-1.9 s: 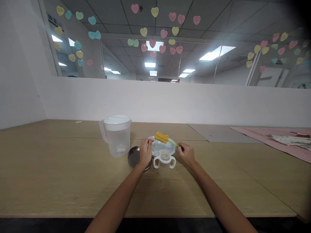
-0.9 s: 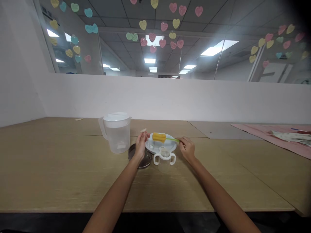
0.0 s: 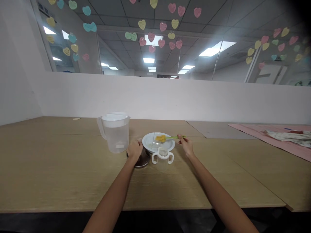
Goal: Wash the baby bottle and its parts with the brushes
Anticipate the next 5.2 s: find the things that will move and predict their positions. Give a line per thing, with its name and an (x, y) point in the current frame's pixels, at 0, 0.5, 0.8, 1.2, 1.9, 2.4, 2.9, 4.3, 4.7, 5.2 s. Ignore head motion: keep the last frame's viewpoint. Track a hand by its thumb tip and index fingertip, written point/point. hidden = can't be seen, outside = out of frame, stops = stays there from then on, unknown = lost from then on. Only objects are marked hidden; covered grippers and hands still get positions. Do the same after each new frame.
left hand: (140, 143)/(141, 145) (152, 142)/(151, 144) (155, 144)/(154, 146) (153, 140)/(153, 138) (155, 142)/(152, 133) (155, 142)/(154, 135) (157, 143)/(155, 135) (160, 144)/(157, 137) stops
right hand: (179, 135)/(177, 137) (183, 135)/(180, 136) (181, 135)/(178, 137) (186, 135)/(185, 136) (181, 134)/(178, 134) (178, 136)/(175, 136) stops

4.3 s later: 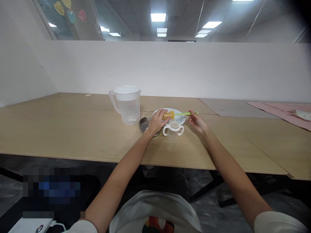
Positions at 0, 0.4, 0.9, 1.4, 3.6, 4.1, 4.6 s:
yellow sponge brush with green handle: (179, 115) (179, 114) (179, 114) (179, 115) (186, 112) (184, 113) (183, 112)
clear plastic bottle cap: (165, 116) (165, 116) (165, 116) (166, 116) (145, 121) stops

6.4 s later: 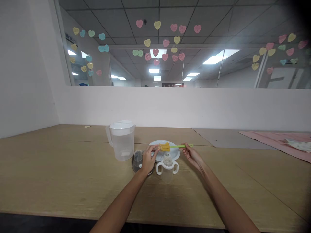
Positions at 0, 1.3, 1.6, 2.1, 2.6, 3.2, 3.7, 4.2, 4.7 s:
yellow sponge brush with green handle: (175, 146) (184, 146) (185, 148) (181, 148) (176, 152) (176, 150) (174, 152) (175, 150) (176, 149)
white bottle screw ring: (167, 155) (167, 155) (167, 155) (167, 155) (164, 156) (160, 157) (159, 156) (157, 154) (161, 150)
left hand: (158, 150)/(159, 147) (148, 152)/(145, 156) (147, 153)/(143, 154) (145, 152)/(145, 150) (159, 155)/(160, 160) (160, 155)/(161, 158) (160, 155)/(159, 160) (160, 153)/(159, 151) (163, 154)/(160, 149)
right hand: (184, 144)/(182, 145) (194, 145)/(194, 146) (196, 142)/(193, 146) (189, 143)/(186, 146) (184, 144)/(181, 149) stops

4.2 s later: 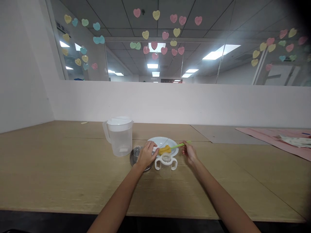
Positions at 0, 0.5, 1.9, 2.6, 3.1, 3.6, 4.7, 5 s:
yellow sponge brush with green handle: (173, 146) (174, 145) (176, 140) (177, 139) (177, 140) (176, 141) stops
white bottle screw ring: (155, 150) (160, 146) (146, 147) (145, 148) (143, 154) stops
left hand: (158, 149)/(157, 147) (161, 150)/(159, 145) (147, 147)/(149, 142) (147, 149)/(148, 144) (143, 157)/(146, 147) (146, 155)/(147, 151) stops

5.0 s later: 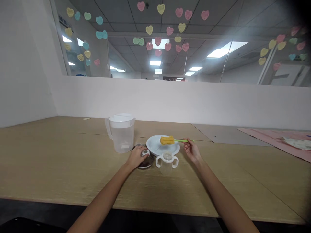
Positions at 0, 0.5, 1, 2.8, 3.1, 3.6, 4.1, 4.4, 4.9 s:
yellow sponge brush with green handle: (176, 140) (177, 140) (180, 139) hidden (182, 148) (182, 149) stops
baby bottle with white handles: (167, 162) (167, 162) (171, 164) (172, 168) (168, 164) (167, 166) stops
thin wire straw brush: hidden hidden hidden (163, 143) (163, 143) (161, 144) (167, 134) (166, 131) (166, 127)
left hand: (149, 154)/(149, 150) (148, 151)/(148, 153) (174, 167)/(173, 153) (174, 175)/(174, 158) (170, 168)/(169, 153) (143, 142)/(144, 142) (143, 151)/(144, 153) (143, 149)/(145, 147) (139, 143)/(141, 147)

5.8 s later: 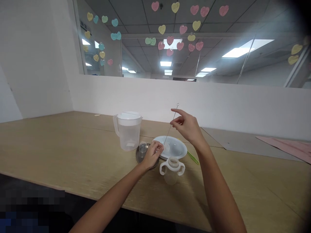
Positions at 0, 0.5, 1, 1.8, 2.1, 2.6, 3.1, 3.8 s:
thin wire straw brush: (171, 124) (170, 124) (166, 125) (162, 126) (163, 127) (162, 129) (162, 129) (157, 140)
right hand: (174, 122)/(171, 111) (172, 123)/(172, 107) (168, 124)/(164, 121) (165, 126)/(161, 125) (167, 126)/(163, 125) (166, 128)/(163, 128) (167, 128)/(164, 129) (162, 144)/(161, 145)

